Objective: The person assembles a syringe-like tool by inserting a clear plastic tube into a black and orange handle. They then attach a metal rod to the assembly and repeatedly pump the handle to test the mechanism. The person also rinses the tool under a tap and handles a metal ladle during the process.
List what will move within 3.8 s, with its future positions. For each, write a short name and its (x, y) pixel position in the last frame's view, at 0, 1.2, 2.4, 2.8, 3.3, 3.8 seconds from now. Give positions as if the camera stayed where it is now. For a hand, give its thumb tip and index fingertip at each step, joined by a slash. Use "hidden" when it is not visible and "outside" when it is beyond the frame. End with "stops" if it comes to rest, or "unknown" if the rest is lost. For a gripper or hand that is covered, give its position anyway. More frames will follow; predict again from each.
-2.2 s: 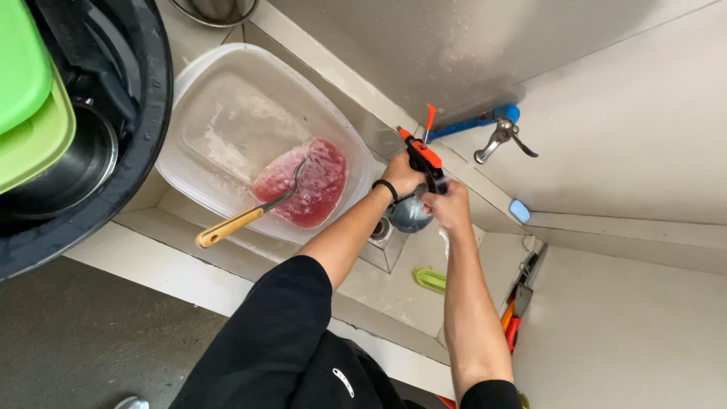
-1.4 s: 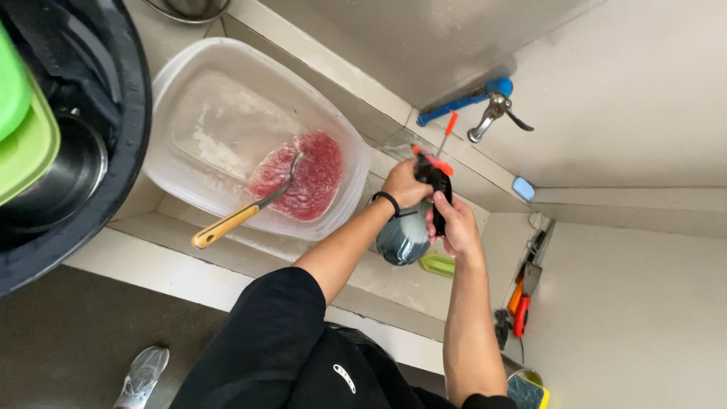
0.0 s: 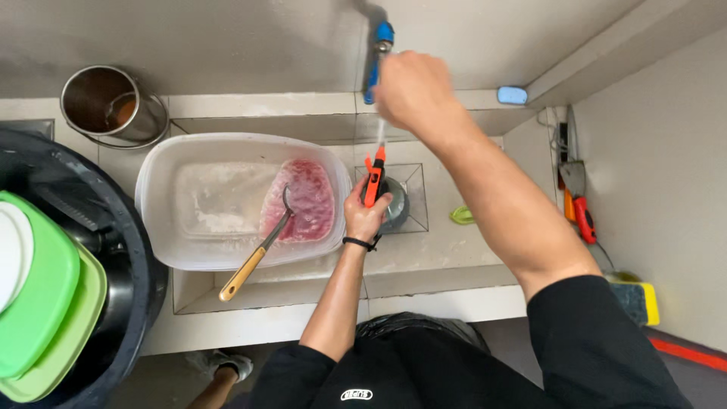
grey pump sprayer with black and orange head: (381, 195) (406, 235) (387, 216) (390, 220) (388, 215) (383, 218)
left hand: (390, 195)/(373, 175) (412, 244)/(412, 223) (397, 216)/(403, 190) (400, 216)/(402, 197) (393, 219)/(399, 189) (397, 210)/(400, 191)
right hand: (378, 92)/(397, 79) (416, 217)/(413, 226) (413, 175)/(418, 196) (419, 171)/(424, 190) (407, 176)/(415, 194) (411, 176)/(419, 191)

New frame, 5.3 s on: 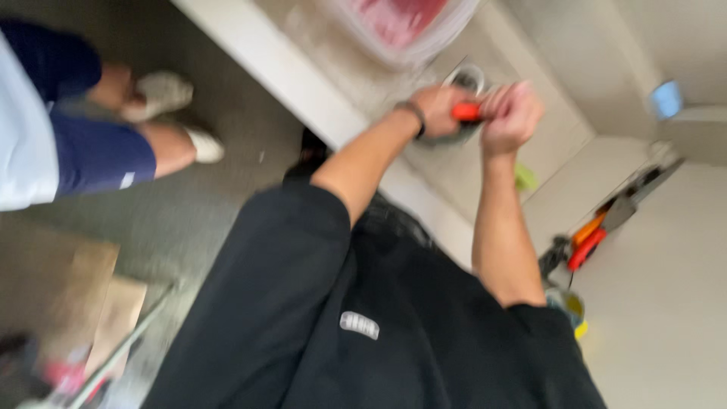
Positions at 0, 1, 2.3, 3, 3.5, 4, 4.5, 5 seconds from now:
grey pump sprayer with black and orange head: (461, 116) (463, 125) (464, 139) (460, 124) (460, 109) (456, 125) (469, 114) (456, 118)
left hand: (472, 123)/(494, 109) (472, 138)/(497, 119) (466, 132)/(487, 117) (473, 135)/(489, 118) (461, 126)/(485, 105) (458, 128)/(486, 113) (462, 125)/(491, 109) (467, 130)/(487, 110)
right hand: (542, 97)/(524, 118) (547, 109)/(529, 132) (545, 107)/(530, 127) (547, 107)/(526, 132) (550, 82)/(526, 109) (529, 99)/(513, 122) (549, 92)/(535, 112) (544, 93)/(525, 120)

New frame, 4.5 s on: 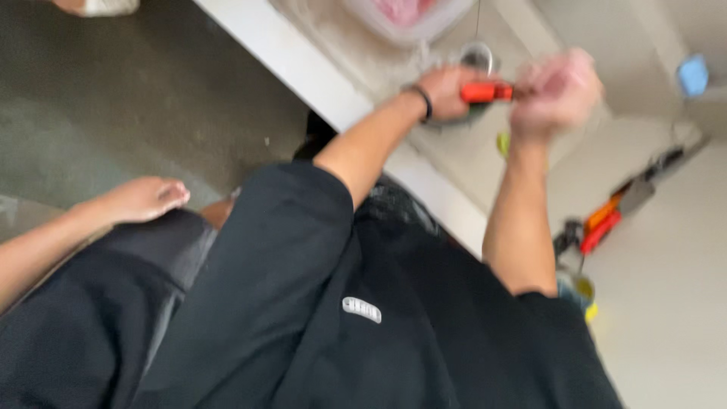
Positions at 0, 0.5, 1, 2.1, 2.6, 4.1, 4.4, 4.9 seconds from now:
grey pump sprayer with black and orange head: (475, 97) (462, 102) (452, 118) (457, 127) (456, 131) hidden hidden hidden
left hand: (467, 109)/(497, 90) (473, 114)/(493, 92) (462, 115)/(488, 96) (464, 122)/(483, 106) (459, 127)/(479, 109) (10, 297)/(133, 250) (150, 205)/(263, 205) outside/(17, 103)
right hand: (560, 69)/(545, 91) (555, 70)/(534, 100) (525, 70)/(504, 102) (538, 93)/(524, 115) (518, 90)/(500, 118) unknown

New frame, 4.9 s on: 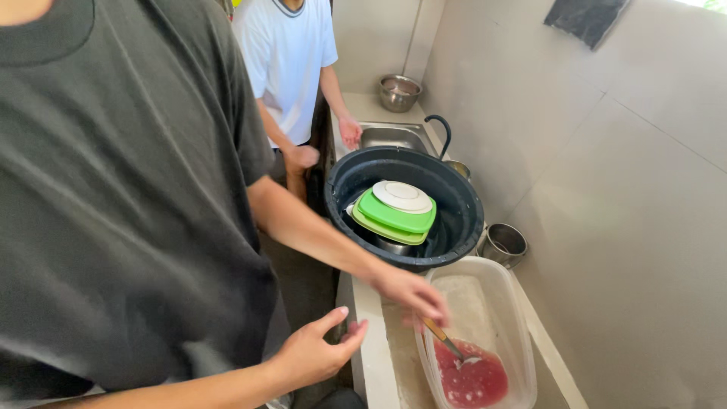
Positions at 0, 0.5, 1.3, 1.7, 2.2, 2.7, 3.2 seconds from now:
left hand: (327, 319)/(358, 320) outside outside outside outside outside outside
right hand: (493, 384)/(486, 390) outside outside outside outside outside outside

